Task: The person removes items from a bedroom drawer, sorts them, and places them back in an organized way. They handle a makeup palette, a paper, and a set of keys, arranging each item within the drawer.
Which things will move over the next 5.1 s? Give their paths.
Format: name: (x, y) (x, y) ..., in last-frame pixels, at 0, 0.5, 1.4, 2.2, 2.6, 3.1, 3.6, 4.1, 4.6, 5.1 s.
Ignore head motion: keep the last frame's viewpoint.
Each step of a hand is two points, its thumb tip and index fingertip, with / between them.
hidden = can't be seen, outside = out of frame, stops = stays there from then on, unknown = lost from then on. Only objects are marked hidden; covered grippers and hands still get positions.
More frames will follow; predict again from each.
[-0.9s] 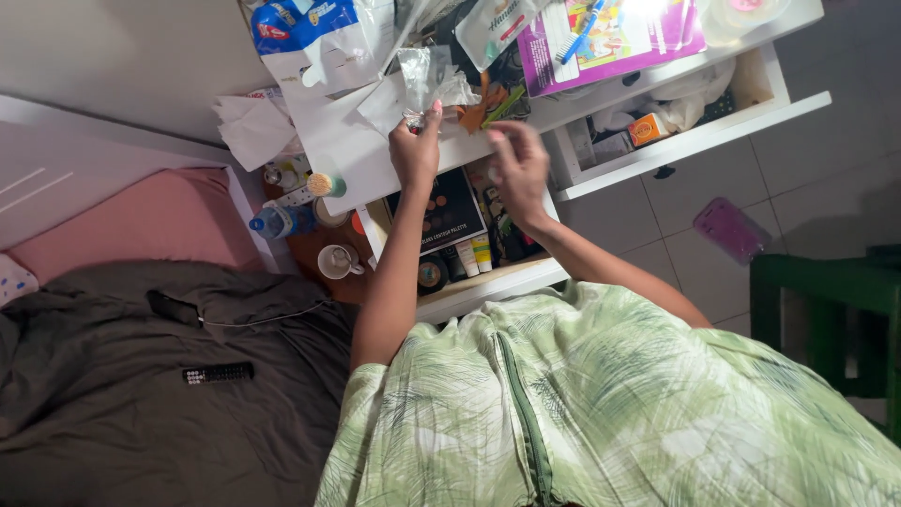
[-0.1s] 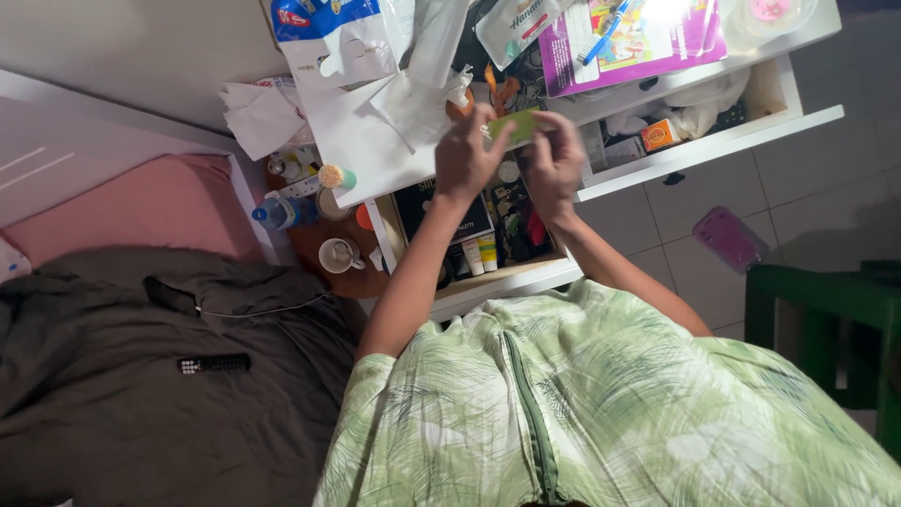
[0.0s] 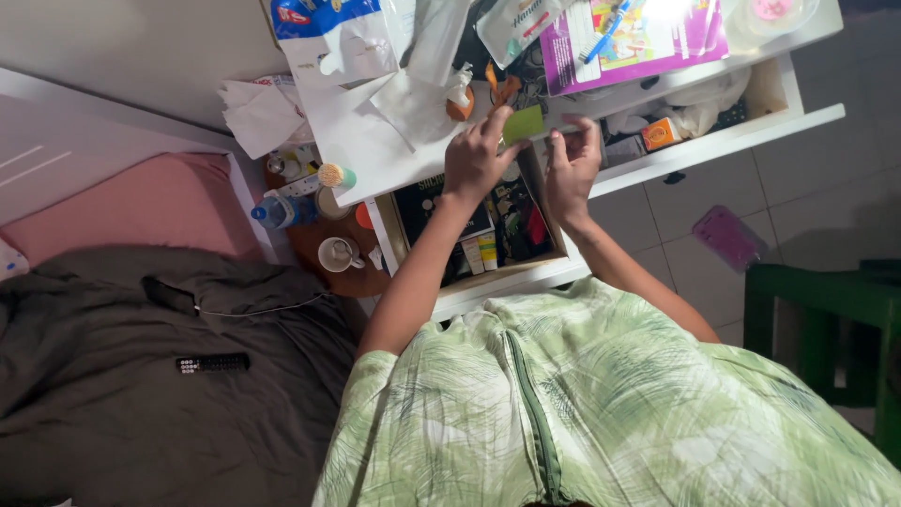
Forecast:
lime green paper card: (522, 124) (480, 100) (478, 118) (450, 114) stops
bunch of keys with white charm: hidden (522, 111) (526, 164) (475, 203) (452, 207) (458, 204) (479, 212) (479, 208) (475, 208) (473, 193)
small metal key ring: (478, 124) (459, 114) (459, 133) (434, 237) (401, 251) (410, 225) (417, 225) (419, 218) (412, 219) (446, 198)
left hand: (524, 140)/(504, 110) (477, 107)/(463, 110) (489, 127)/(467, 137) (416, 217)/(447, 223) (447, 232)/(420, 248) (456, 211)/(426, 227) (459, 207)/(433, 219) (455, 204)/(434, 216) (455, 216)/(452, 193) (478, 196)/(465, 193)
right hand: (555, 127)/(564, 111) (526, 114)/(529, 121) (566, 128)/(561, 135) (499, 163)/(463, 153) (482, 181)/(443, 161) (481, 214)/(446, 171) (474, 195)/(470, 180) (488, 219)/(481, 192) (473, 204)/(469, 191) (476, 179)/(469, 163)

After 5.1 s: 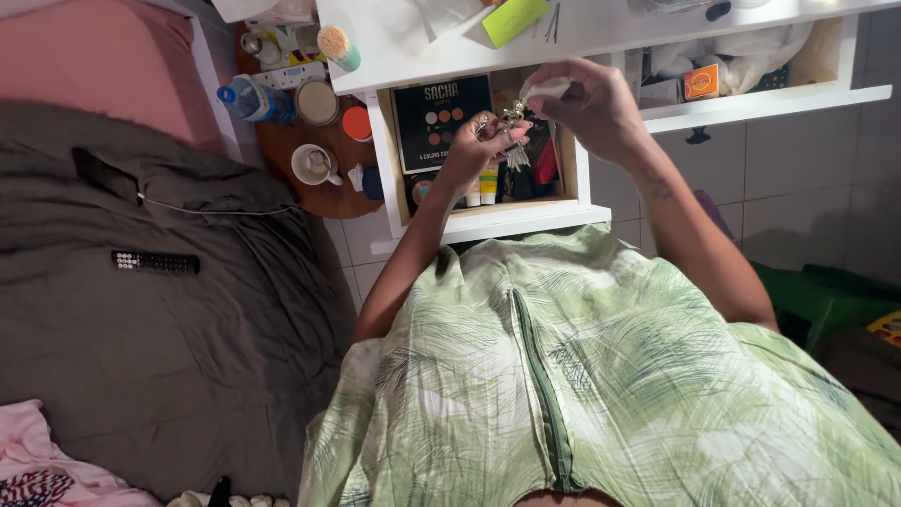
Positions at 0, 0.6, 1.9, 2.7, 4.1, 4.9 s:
bunch of keys with white charm: (520, 124) (511, 159) (515, 150) (515, 150) (515, 150) hidden
white sachet with red label: outside outside outside outside outside (512, 165)
left hand: (520, 130)/(502, 125) (512, 136)/(501, 144) (502, 157)/(508, 151) (515, 172)/(518, 160) (448, 162)/(449, 152) (472, 152)/(471, 147)
right hand: (534, 107)/(530, 84) (521, 175)/(528, 168) (578, 127)/(574, 116) (591, 118)/(589, 112) outside (539, 167)/(544, 133)

